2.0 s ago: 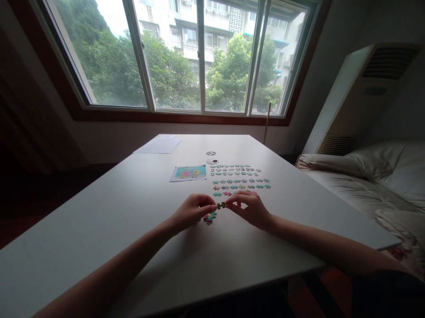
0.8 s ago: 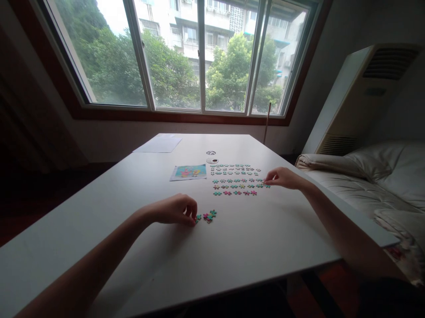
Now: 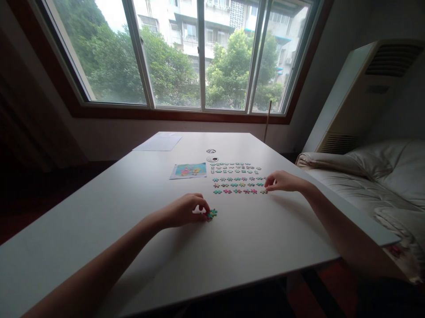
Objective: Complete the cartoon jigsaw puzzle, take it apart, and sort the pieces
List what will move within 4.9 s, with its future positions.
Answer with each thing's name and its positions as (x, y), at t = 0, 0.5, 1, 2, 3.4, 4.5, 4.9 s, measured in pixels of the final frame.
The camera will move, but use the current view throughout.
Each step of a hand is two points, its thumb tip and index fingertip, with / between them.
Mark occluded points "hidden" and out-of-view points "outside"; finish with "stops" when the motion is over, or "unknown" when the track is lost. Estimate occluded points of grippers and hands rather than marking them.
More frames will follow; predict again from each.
pink and teal jigsaw piece: (207, 214) (208, 213) (217, 202) (222, 206) (273, 192) stops
teal jigsaw edge piece: (209, 219) (209, 219) (209, 219) (209, 219) hidden (208, 207) (220, 195)
left hand: (208, 219)/(210, 216) (207, 215)/(208, 213) (216, 204)/(215, 203) (220, 205)/(219, 201) (208, 215)/(207, 215) (206, 206)/(213, 207) (218, 198)/(218, 195)
right hand: (267, 190)/(267, 190) (254, 196)/(252, 196) (236, 202)/(233, 200) (232, 206)/(229, 207) (277, 192)/(278, 191) (242, 205)/(241, 208) (230, 204)/(229, 197)

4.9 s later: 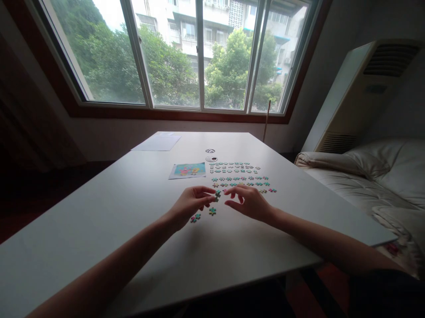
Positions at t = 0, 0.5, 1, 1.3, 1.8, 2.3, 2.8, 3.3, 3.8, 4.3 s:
teal jigsaw edge piece: (218, 194) (220, 196) (220, 198) (235, 180) (244, 168) (257, 167) stops
left hand: (216, 197)/(216, 194) (221, 200)/(219, 197) (221, 202)/(219, 199) (206, 202)/(207, 199) (189, 222)/(185, 219) (187, 220)/(183, 217) stops
right hand: (228, 203)/(227, 196) (225, 203)/(224, 194) (225, 205)/(224, 196) (239, 188)/(239, 180) (248, 175)/(249, 167) (258, 168)/(259, 166) (252, 167)/(253, 167) (254, 168)/(254, 167) (254, 165)/(253, 164) (250, 167)/(249, 168)

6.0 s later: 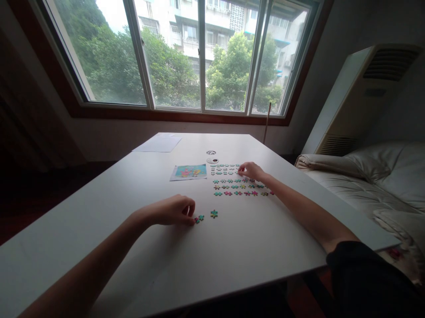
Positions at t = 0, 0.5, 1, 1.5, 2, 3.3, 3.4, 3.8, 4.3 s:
green jigsaw piece: (214, 214) (214, 214) (214, 214) (214, 215) (221, 219) (223, 207) (223, 206) (223, 207) (236, 184)
left hand: (193, 222)/(189, 221) (196, 222)/(191, 221) (197, 223)/(192, 221) (202, 224)/(202, 218) (209, 220)/(210, 222) (223, 209)/(219, 215) (222, 208)/(219, 213) (222, 209)/(218, 215) (207, 219)/(204, 216)
right hand: (239, 173)/(240, 173) (234, 173)/(233, 173) (228, 172)/(228, 173) (221, 221)/(213, 215) (226, 221)/(222, 218) (230, 208)/(228, 207) (231, 206)/(230, 207) (229, 210)/(228, 208) (244, 188)/(243, 187)

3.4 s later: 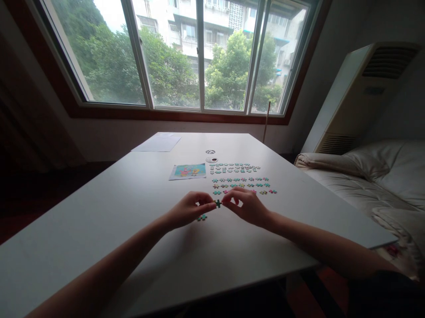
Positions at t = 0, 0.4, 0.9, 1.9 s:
green jigsaw piece: (218, 203) (218, 204) (231, 182) (275, 184)
left hand: (216, 205)/(214, 211) (216, 206)/(213, 212) (202, 216)/(199, 213) (204, 217)/(205, 218)
right hand: (225, 203)/(225, 204) (224, 207)/(223, 205) (238, 186)/(237, 185) (278, 184)/(278, 184)

